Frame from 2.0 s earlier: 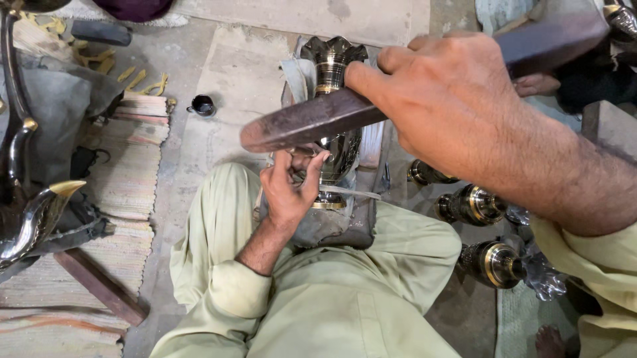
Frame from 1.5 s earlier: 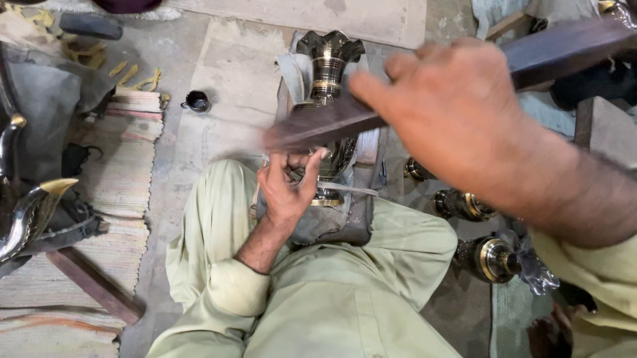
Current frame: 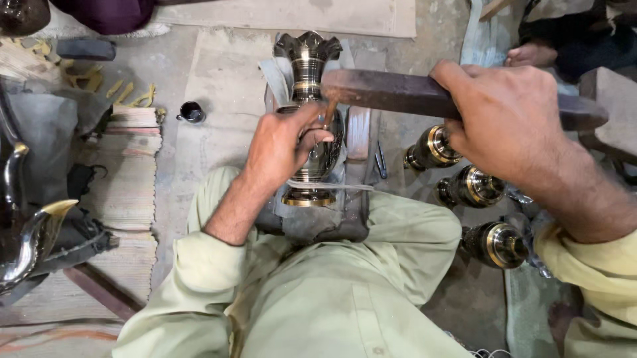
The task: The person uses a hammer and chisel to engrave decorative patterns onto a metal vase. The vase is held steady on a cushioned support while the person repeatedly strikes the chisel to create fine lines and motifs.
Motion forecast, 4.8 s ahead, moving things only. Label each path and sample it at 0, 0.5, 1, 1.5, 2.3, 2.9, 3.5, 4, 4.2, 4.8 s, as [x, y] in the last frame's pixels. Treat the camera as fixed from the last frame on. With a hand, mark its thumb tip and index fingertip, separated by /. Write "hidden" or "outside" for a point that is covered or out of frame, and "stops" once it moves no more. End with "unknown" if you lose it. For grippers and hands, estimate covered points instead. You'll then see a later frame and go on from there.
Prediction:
dark wooden mallet bar: [466, 99] [456, 140] [464, 171] [441, 170] [424, 90] [417, 68] [380, 73] [414, 134] [442, 138] [440, 116]
small wood-handled chisel: [327, 117] [352, 126] [359, 138] [352, 133] [312, 121] [296, 139] [284, 150] [320, 117] [335, 127] [330, 128]
left hand: [328, 135]/[324, 114] [340, 147]/[346, 124] [330, 151]/[349, 137] [339, 151]/[348, 132] [314, 137]/[311, 116] [317, 146]/[300, 143] [304, 141]/[288, 143] [321, 141]/[326, 113] [310, 142]/[332, 122] [307, 140]/[329, 118]
right hand: [447, 124]/[442, 85] [442, 152]/[455, 126] [429, 170]/[446, 152] [430, 167]/[448, 151] [428, 109]/[419, 73] [386, 85]/[358, 59] [361, 81]/[342, 54] [404, 154]/[414, 132] [416, 138]/[433, 119] [438, 137]/[442, 104]

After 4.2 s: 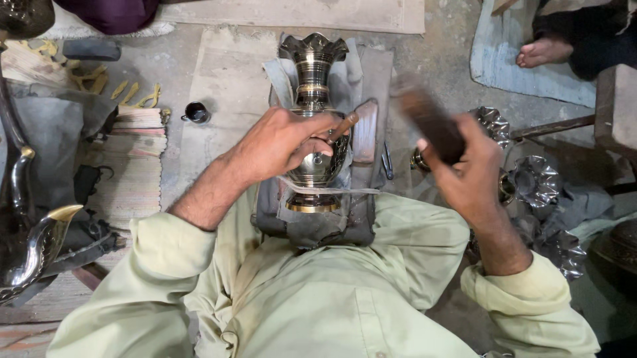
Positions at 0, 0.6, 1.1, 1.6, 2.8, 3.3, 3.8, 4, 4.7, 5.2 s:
dark wooden mallet bar: [448, 141] [446, 119] [417, 76] [394, 70] [404, 205] [401, 84] [401, 192] [402, 196] [438, 173] [420, 129]
small wood-handled chisel: [338, 130] [333, 131] [308, 129] [292, 134] [273, 130] [268, 137] [304, 114] [349, 130] [357, 141] [296, 126]
left hand: [314, 145]/[336, 126] [310, 143]/[332, 121] [309, 144]/[306, 119] [309, 146]/[295, 133] [299, 139]/[281, 133] [289, 136]/[273, 134] [311, 143]/[310, 118] [337, 153]/[346, 127] [314, 151]/[353, 132] [316, 139]/[297, 130]
right hand: [421, 141]/[439, 121] [444, 141]/[448, 107] [418, 105]/[409, 72] [374, 82]/[350, 49] [386, 210]/[389, 195] [379, 103]/[346, 64] [383, 202]/[381, 186] [386, 208]/[388, 191] [426, 171]/[440, 143] [410, 132]/[421, 106]

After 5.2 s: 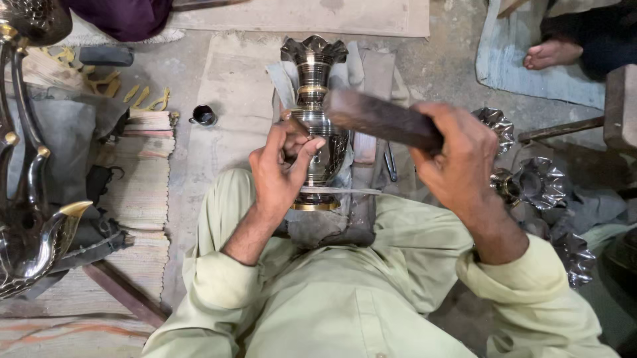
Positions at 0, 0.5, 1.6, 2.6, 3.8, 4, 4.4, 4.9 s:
dark wooden mallet bar: [418, 131] [453, 114] [456, 165] [411, 211] [440, 182] [450, 181] [456, 148] [448, 83]
small wood-handled chisel: [298, 129] [329, 124] [365, 138] [324, 97] [376, 137] [368, 118] [366, 116] [333, 118]
left hand: [317, 142]/[298, 133] [328, 144]/[320, 129] [339, 153]/[358, 136] [330, 126]/[325, 100] [355, 152]/[367, 130] [355, 139]/[369, 110] [353, 138]/[364, 112] [336, 132]/[323, 118]
right hand: [409, 134]/[418, 108] [432, 119]/[427, 92] [442, 171]/[458, 153] [393, 218]/[394, 201] [424, 190]/[440, 174] [428, 179]/[441, 164] [447, 155]/[461, 138] [444, 104]/[442, 72]

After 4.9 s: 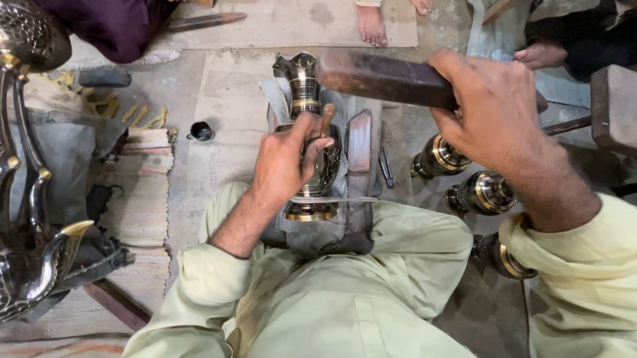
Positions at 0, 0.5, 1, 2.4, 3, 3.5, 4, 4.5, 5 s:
dark wooden mallet bar: [433, 86] [445, 89] [441, 137] [450, 108] [440, 95] [456, 116] [474, 165] [444, 169] [455, 113]
small wood-handled chisel: [324, 125] [306, 133] [341, 120] [335, 119] [316, 124] [345, 127] [359, 146] [355, 145] [332, 125]
left hand: [328, 139]/[315, 126] [324, 143]/[306, 143] [338, 143]/[332, 118] [331, 141]/[325, 122] [327, 140]/[311, 123] [330, 146]/[339, 125] [332, 157]/[357, 140] [335, 161]/[348, 146] [316, 143]/[327, 125]
right hand: [430, 106]/[426, 76] [422, 103]/[408, 76] [416, 145]/[436, 123] [448, 126]/[453, 94] [428, 108]/[416, 70] [457, 130]/[457, 102] [447, 172]/[456, 150] [434, 177]/[446, 153] [450, 124]/[454, 97]

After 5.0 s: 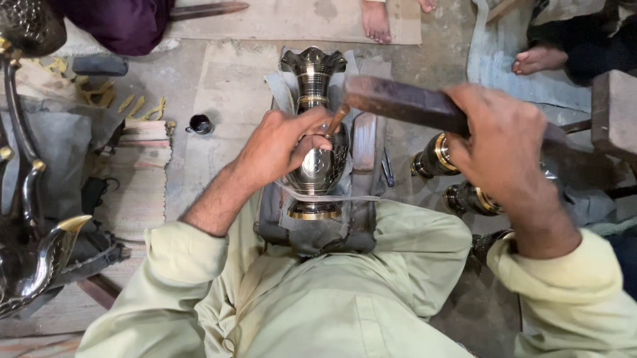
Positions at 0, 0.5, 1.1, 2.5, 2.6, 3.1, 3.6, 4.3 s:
dark wooden mallet bar: [458, 114] [424, 57] [397, 71] [333, 208] [327, 213] [398, 187] [417, 153] [458, 137]
small wood-handled chisel: [335, 121] [311, 124] [290, 137] [264, 167] [257, 163] [251, 147] [319, 108] [345, 125]
left hand: [318, 139]/[330, 122] [310, 141]/[309, 116] [313, 147]/[294, 148] [287, 176]/[276, 163] [278, 175]/[268, 164] [267, 159]/[259, 138] [324, 136]/[312, 109] [330, 140]/[341, 122]
right hand: [452, 126]/[458, 99] [417, 86]/[418, 48] [396, 82]/[369, 60] [330, 211]/[335, 200] [328, 219]/[331, 202] [376, 190]/[381, 175] [393, 168]/[398, 145] [435, 146]/[453, 129]

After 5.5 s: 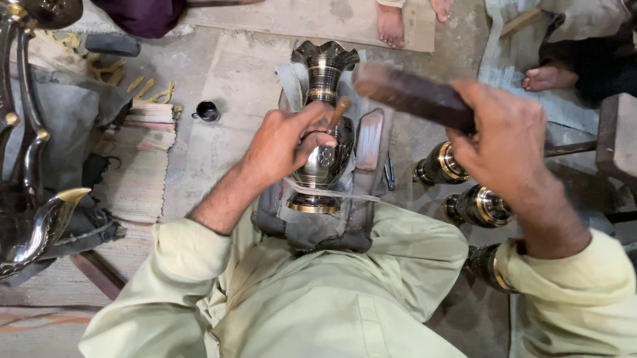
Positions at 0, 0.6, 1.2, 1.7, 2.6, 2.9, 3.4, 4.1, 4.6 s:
dark wooden mallet bar: [450, 107] [441, 79] [469, 111] [480, 125] [444, 77] [380, 64] [406, 67] [473, 101] [485, 141]
small wood-handled chisel: [335, 117] [312, 119] [339, 122] [344, 130] [310, 121] [291, 133] [303, 129] [329, 131] [354, 145]
left hand: [332, 142]/[328, 116] [327, 133]/[311, 116] [339, 141]/[333, 117] [333, 148]/[336, 127] [319, 142]/[308, 121] [310, 141]/[289, 139] [321, 143]/[303, 141] [316, 149]/[326, 125] [317, 159]/[349, 138]
right hand: [450, 123]/[450, 84] [430, 99]/[415, 59] [458, 125]/[461, 97] [456, 136]/[474, 114] [430, 91]/[407, 60] [383, 84]/[353, 33] [403, 87]/[386, 44] [466, 119]/[451, 84] [465, 150]/[474, 124]

